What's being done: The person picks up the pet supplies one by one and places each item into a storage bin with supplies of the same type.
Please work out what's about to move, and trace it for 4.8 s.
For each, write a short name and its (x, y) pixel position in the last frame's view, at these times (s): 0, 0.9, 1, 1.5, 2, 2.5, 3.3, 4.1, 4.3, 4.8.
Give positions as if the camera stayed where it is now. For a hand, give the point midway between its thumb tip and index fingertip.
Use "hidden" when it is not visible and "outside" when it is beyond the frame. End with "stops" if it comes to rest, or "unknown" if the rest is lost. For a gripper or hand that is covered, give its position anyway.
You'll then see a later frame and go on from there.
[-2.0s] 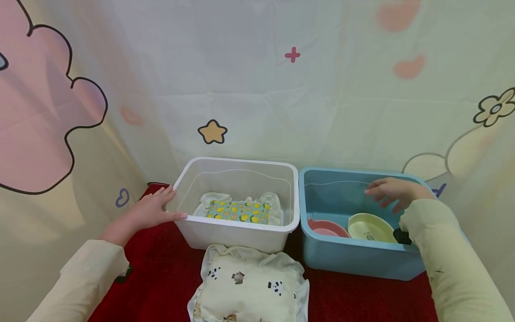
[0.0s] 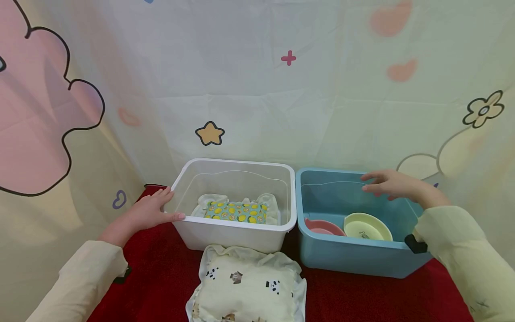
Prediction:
right hand: (356, 184) (352, 193) (352, 194) (352, 199) (349, 204) (340, 208) (331, 219) (325, 226) (323, 228) (315, 235)

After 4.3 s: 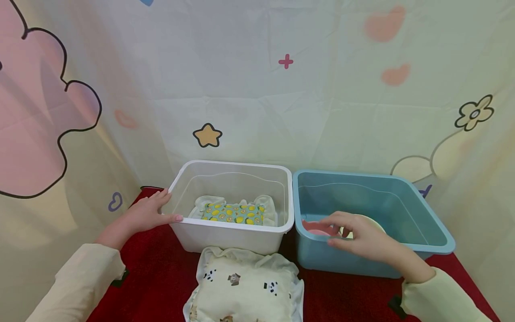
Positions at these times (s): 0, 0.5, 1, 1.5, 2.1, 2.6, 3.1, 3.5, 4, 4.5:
right hand: (320, 229) (312, 236) (305, 247) (297, 258) (288, 265) (283, 269) (278, 268) (274, 270) (270, 270) (268, 274)

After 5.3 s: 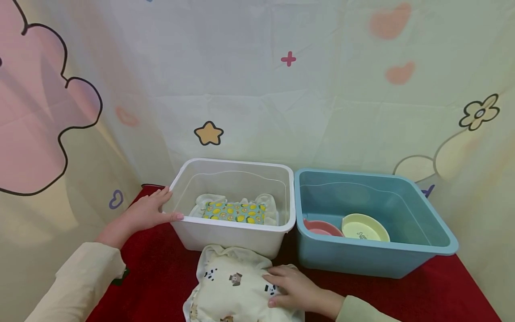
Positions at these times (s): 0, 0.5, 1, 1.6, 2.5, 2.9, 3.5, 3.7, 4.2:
right hand: (265, 279) (263, 282) (263, 283) (264, 281) (267, 275) (268, 273) (268, 274) (268, 273) (269, 267)

